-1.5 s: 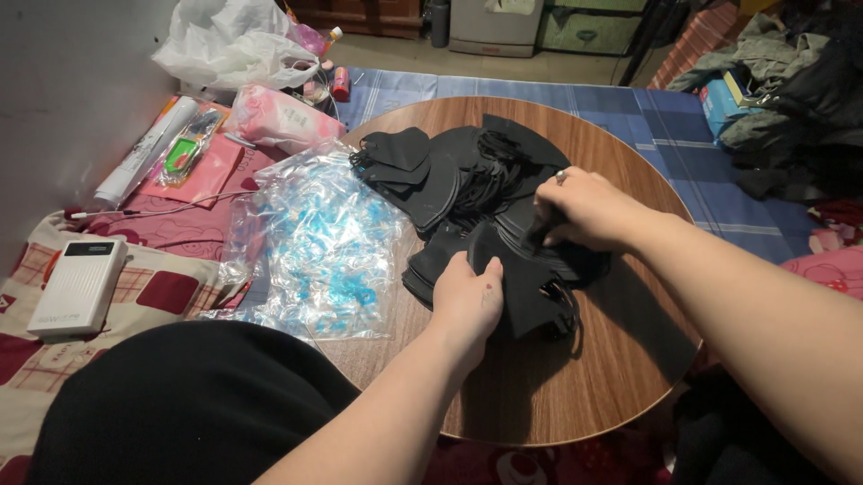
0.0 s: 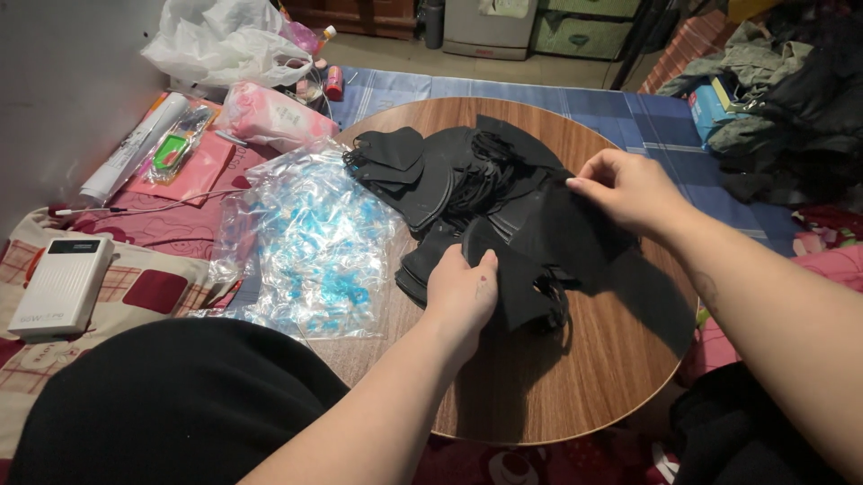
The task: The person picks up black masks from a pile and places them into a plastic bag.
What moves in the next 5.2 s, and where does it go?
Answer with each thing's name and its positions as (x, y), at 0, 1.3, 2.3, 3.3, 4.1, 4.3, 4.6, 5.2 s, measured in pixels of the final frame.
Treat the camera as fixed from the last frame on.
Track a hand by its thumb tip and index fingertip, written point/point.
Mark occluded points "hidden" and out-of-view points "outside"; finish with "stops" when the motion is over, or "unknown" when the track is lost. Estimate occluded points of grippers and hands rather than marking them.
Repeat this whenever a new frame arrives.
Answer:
stack of black masks: (515, 280) (543, 262) (540, 267) (515, 252) (533, 250) (532, 249) (533, 247) (509, 259)
clear plastic bag: hidden hidden hidden hidden (325, 233) (328, 233) (334, 218) (401, 189)
black face mask: (577, 232) (553, 265) (546, 270) hidden hidden hidden hidden hidden
left hand: (483, 251)/(472, 254) (531, 199)/(526, 222) (540, 229)/(522, 225) (477, 208)/(472, 228) (333, 288)/(321, 272) (332, 281)/(324, 273) (343, 244)/(342, 257) (378, 215)/(380, 208)
right hand: (575, 185)/(582, 181) (519, 219)/(526, 208) (516, 221)/(535, 223) (510, 227)/(514, 233) (534, 219)/(538, 231) (535, 220)/(539, 234) (532, 221)/(536, 235) (507, 262)/(509, 248)

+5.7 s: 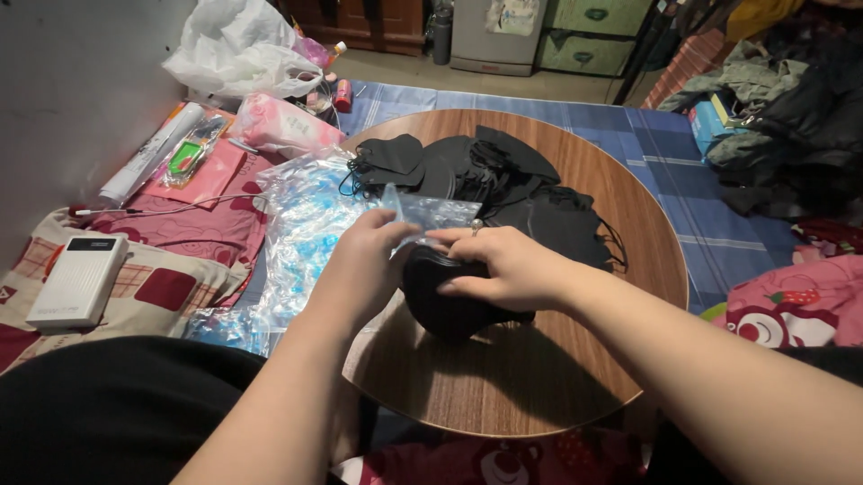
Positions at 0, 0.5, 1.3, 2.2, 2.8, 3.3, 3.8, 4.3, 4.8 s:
stack of black masks: (452, 294) (480, 255) (528, 260) (559, 323) (528, 286) (531, 260) (522, 308) (492, 304) (512, 298)
clear plastic bag: (429, 222) (415, 238) (441, 252) (449, 287) (457, 276) (464, 239) (456, 256) (460, 247) (472, 239)
left hand: (408, 245)/(418, 234) (413, 299)/(363, 217) (380, 223)/(372, 214) (425, 233)/(421, 208) (438, 200)/(440, 216) (413, 187)/(424, 209) (443, 201)/(451, 211) (460, 216)/(456, 218) (461, 220)/(458, 226)
right hand: (443, 289)/(447, 272) (466, 242)/(470, 224) (532, 260)/(525, 247) (538, 307)/(549, 306) (522, 264)/(512, 262) (528, 250)/(529, 241) (508, 295)/(515, 290) (491, 286)/(495, 285) (498, 298)/(513, 286)

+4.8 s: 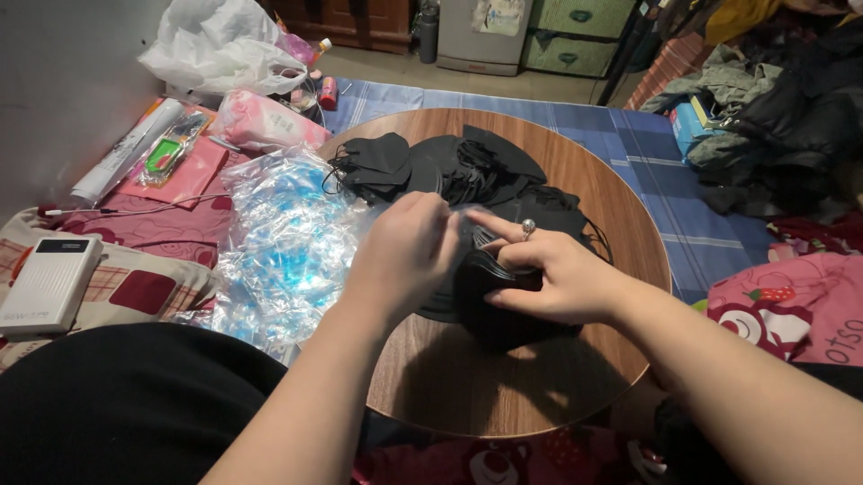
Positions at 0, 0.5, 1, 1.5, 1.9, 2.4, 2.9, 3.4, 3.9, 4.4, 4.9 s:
stack of black masks: (502, 299) (502, 280) (496, 274) (512, 262) (507, 249) (486, 238) (473, 238) (483, 241) (481, 267) (442, 198) (485, 193)
clear plastic bag: (461, 240) (470, 214) (450, 218) (449, 218) (451, 216) (469, 230) (478, 238) (492, 238) (486, 264) (445, 181) (484, 191)
left hand: (450, 221)/(447, 227) (459, 216)/(458, 218) (455, 216)/(449, 226) (473, 234)/(468, 240) (470, 242)/(466, 244) (503, 257)/(499, 260) (563, 304)/(551, 300) (432, 199)/(416, 221) (487, 240)/(467, 246) (401, 185)/(418, 185) (440, 189)/(439, 197)
right hand: (488, 300)/(502, 288) (494, 275)/(505, 264) (495, 251)/(490, 251) (497, 235)/(493, 249) (508, 217)/(501, 230) (491, 238)/(497, 239) (509, 245)/(502, 240) (503, 231)/(504, 195) (485, 268)/(485, 231) (564, 169)/(521, 208) (526, 209)/(530, 201)

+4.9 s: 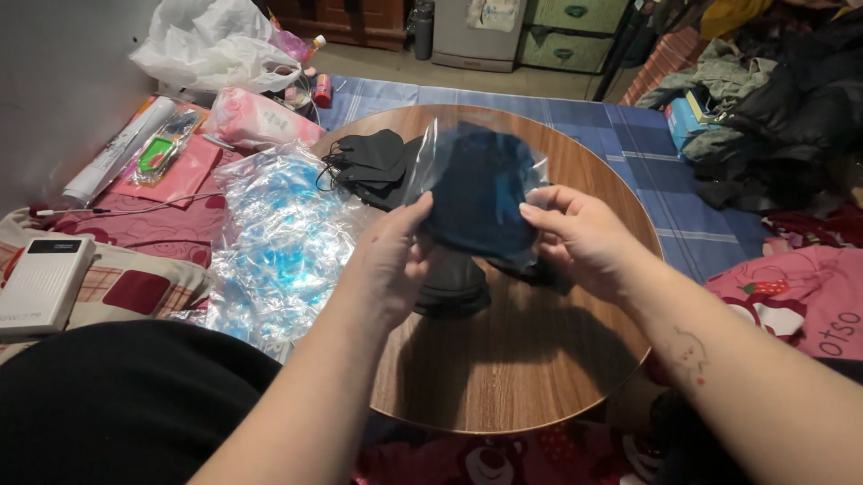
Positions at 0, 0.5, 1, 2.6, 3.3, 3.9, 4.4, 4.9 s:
stack of black masks: (479, 191) (455, 217) (470, 248) hidden hidden hidden hidden hidden
clear plastic bag: (477, 189) (449, 214) (467, 245) hidden hidden hidden hidden hidden
left hand: (432, 187)/(432, 195) (440, 214)/(441, 223) (455, 225)/(441, 232) (397, 250)/(415, 250) (407, 249)/(426, 250) (398, 251)/(417, 252) (438, 259)/(445, 263) (436, 282)/(449, 277)
right hand: (520, 206)/(524, 198) (492, 230)/(490, 246) (494, 251)/(489, 254) outside outside (810, 327)/(811, 351) (856, 238)/outside (587, 208)/(594, 193)

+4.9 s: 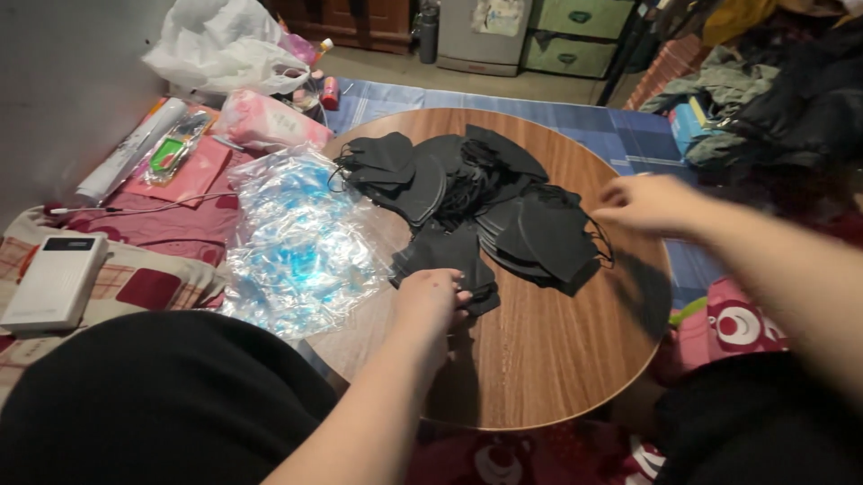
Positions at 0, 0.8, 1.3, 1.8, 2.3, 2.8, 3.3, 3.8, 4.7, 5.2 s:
stack of black masks: (556, 237) (549, 233) (533, 242) (479, 268) (458, 283) (472, 295) (478, 305) (480, 300) (473, 303) (471, 286)
left hand: (448, 284)/(459, 279) (461, 284)/(473, 283) (441, 229)/(463, 252) (477, 224)/(487, 243) (451, 254)/(452, 269) (469, 268)/(471, 282) (482, 271)/(480, 284) (483, 267)/(479, 284) (451, 281)/(446, 288) (469, 257)/(462, 266)
right hand: (595, 213)/(601, 198) (549, 246)/(553, 200) (527, 215)/(527, 220) (497, 236)/(505, 250) (497, 298)/(471, 281) (500, 288)/(489, 289) (488, 290)/(476, 273) (492, 300)/(481, 287) (530, 286)/(495, 259) (529, 220)/(528, 200)

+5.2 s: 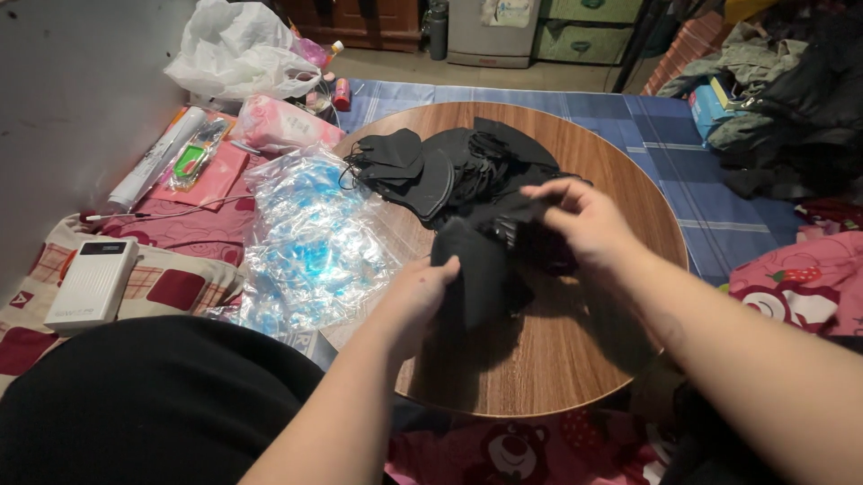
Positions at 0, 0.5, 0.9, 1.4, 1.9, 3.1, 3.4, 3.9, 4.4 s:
stack of black masks: (472, 276) (492, 278) (494, 281) (498, 282) (496, 282) (472, 267) (477, 272) (478, 273) (468, 266)
left hand: (472, 249)/(467, 258) (479, 242)/(479, 234) (470, 223)/(499, 240) (492, 235)/(508, 242) (488, 232)/(504, 236) (442, 225)/(451, 236) (450, 228)/(459, 238) (460, 229)/(468, 238) (431, 223)/(436, 232)
right hand: (535, 211)/(532, 191) (482, 245)/(488, 236) (481, 249)/(488, 238) (484, 253)/(504, 233) (485, 249)/(507, 232) (538, 232)/(540, 209) (548, 242)/(545, 210) (563, 233)/(596, 207) (549, 177)/(552, 191)

